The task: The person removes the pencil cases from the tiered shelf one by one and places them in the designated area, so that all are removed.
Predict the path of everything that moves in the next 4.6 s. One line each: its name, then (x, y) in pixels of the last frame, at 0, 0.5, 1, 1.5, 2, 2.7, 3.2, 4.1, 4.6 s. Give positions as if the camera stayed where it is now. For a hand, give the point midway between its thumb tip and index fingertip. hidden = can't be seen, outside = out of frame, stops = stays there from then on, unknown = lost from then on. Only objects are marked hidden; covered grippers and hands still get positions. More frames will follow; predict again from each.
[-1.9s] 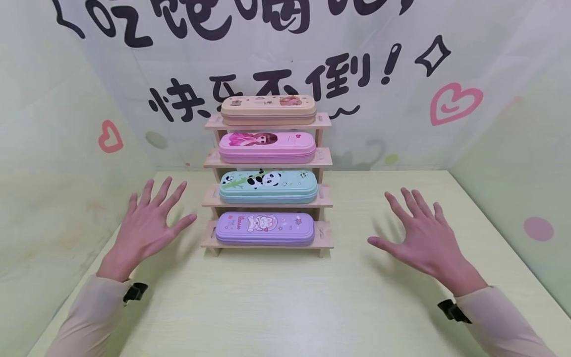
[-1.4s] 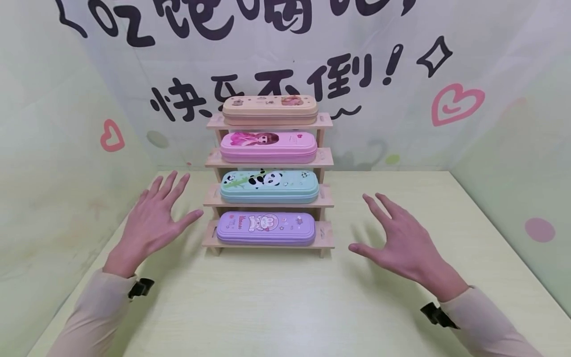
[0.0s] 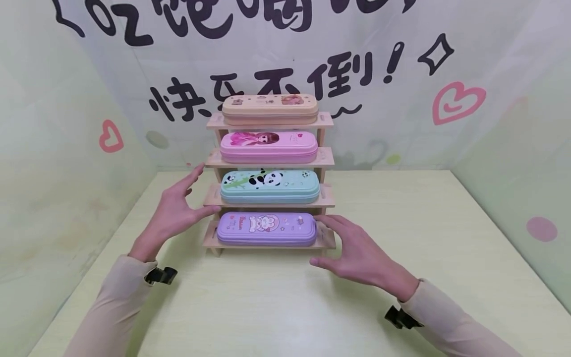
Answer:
right hand: (314, 240) (310, 234) (304, 230) stops

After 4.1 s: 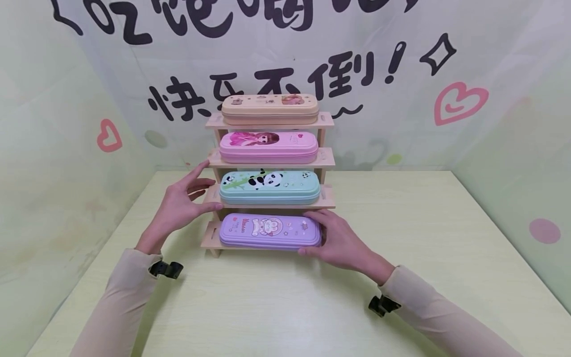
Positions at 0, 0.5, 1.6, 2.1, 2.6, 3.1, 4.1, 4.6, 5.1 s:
purple bunny pencil case: (270, 230) (272, 232) (280, 235) (293, 234) (313, 232) (343, 233) (397, 224) (403, 209) (399, 198)
right hand: (302, 233) (303, 234) (313, 235) (327, 235) (347, 234) (379, 236) (437, 228) (441, 213) (434, 201)

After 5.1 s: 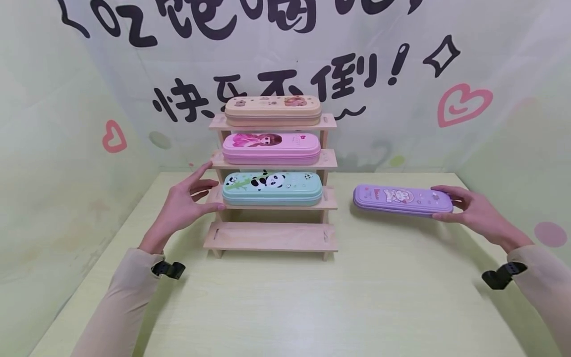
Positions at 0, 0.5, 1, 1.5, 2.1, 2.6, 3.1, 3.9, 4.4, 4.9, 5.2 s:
purple bunny pencil case: (402, 200) (398, 195) (394, 193) stops
right hand: (438, 203) (430, 195) (425, 193) (426, 192) (421, 190) (420, 189) (420, 190) (423, 187) (420, 189) (409, 204) (395, 214)

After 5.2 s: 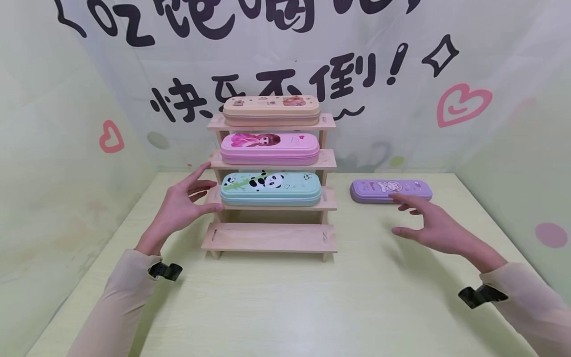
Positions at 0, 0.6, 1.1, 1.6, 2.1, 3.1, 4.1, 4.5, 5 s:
right hand: (394, 214) (360, 211) (333, 200) (317, 191) (314, 190) (308, 188) stops

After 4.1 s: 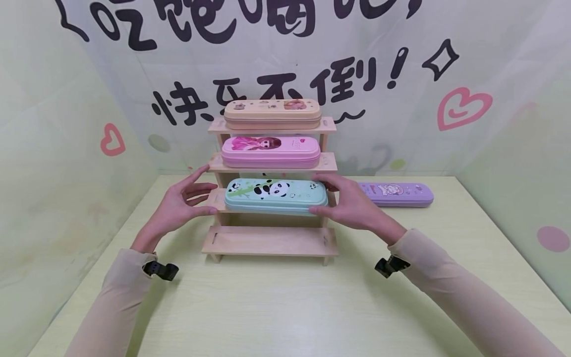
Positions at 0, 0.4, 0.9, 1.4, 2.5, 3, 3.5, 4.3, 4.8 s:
mint green panda pencil case: (277, 195) (277, 195) (278, 196) (278, 196) (286, 200) (303, 201) (330, 202) (375, 207) (402, 207)
right hand: (311, 194) (308, 194) (310, 195) (311, 196) (319, 199) (339, 200) (365, 200) (414, 208) (442, 211)

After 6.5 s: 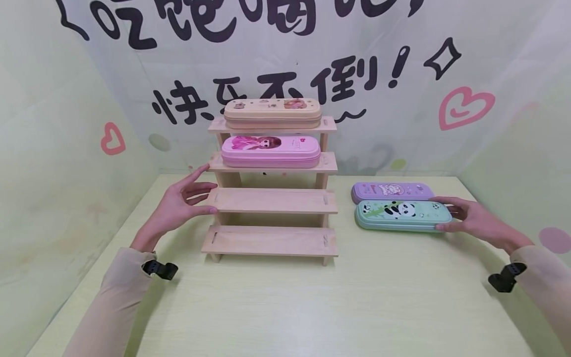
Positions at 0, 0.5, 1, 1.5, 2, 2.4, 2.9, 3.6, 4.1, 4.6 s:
right hand: (437, 214) (439, 214) (439, 214) (439, 214) (443, 211) (442, 207) (402, 197) (344, 173) (319, 156) (311, 151)

